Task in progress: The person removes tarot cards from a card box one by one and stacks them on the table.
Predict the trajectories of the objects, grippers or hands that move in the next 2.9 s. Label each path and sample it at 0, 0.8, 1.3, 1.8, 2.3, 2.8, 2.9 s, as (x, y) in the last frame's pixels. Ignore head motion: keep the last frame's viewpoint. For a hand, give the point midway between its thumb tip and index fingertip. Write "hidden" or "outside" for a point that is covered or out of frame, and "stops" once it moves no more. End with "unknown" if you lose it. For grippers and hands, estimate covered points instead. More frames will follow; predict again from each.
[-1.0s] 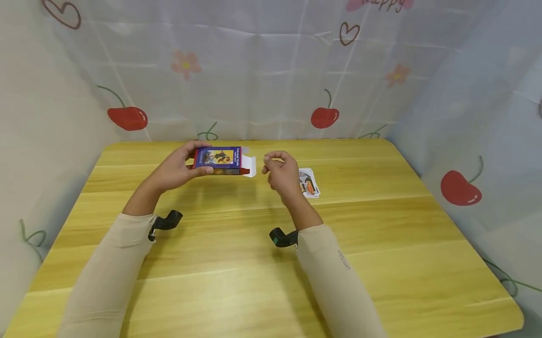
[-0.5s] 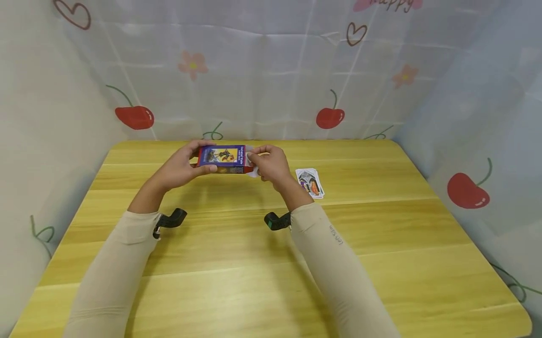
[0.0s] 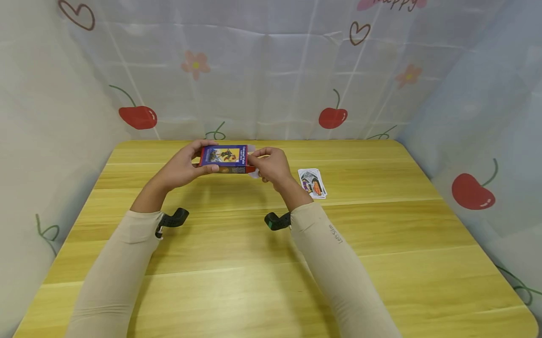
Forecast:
tarot card with blue-gray illustration: hidden (253, 160) (256, 160) (263, 167) (265, 168) (277, 165) (286, 166)
right hand: (252, 158) (261, 154) (268, 154) (280, 160) (284, 166) (299, 170) (304, 171)

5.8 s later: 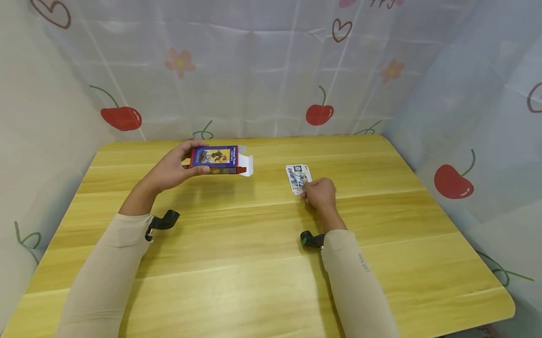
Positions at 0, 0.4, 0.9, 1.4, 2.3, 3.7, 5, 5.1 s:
tarot card with red and yellow figure: hidden hidden hidden hidden (244, 161) (258, 165) (298, 174) (298, 174)
right hand: (307, 185) (264, 161) (242, 159) (240, 158) (255, 157) (278, 162) (313, 180) (313, 181)

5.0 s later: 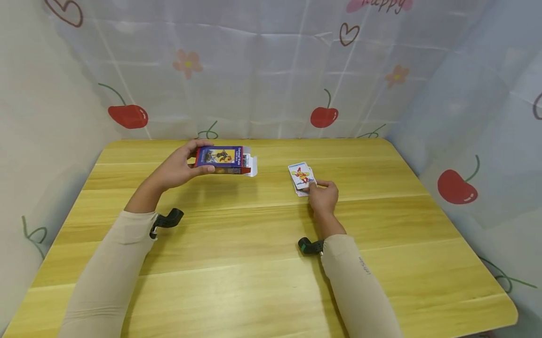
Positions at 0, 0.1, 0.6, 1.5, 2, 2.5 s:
right hand: (317, 182) (317, 182) (317, 185) (315, 191) (317, 190) (304, 167)

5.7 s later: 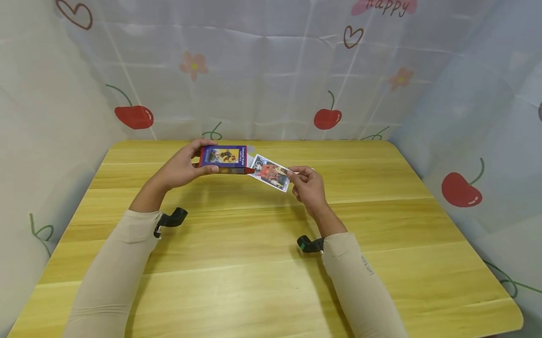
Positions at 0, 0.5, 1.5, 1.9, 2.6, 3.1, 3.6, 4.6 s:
tarot card with red-robed figure: (271, 173) (283, 168) (304, 182) stops
right hand: (291, 171) (304, 173) (321, 189) (322, 192) (310, 175) (264, 160) (252, 160) (269, 158)

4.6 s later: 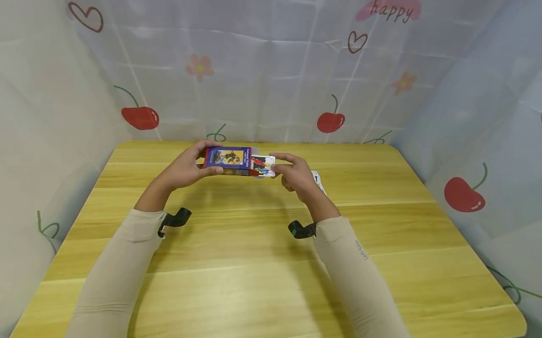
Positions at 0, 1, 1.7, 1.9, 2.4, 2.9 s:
black and yellow tarot card: (263, 166) (271, 165) (310, 172) (312, 173) (312, 178) (310, 181)
right hand: (273, 160) (291, 164) (323, 180) (325, 182) (327, 185) (326, 188)

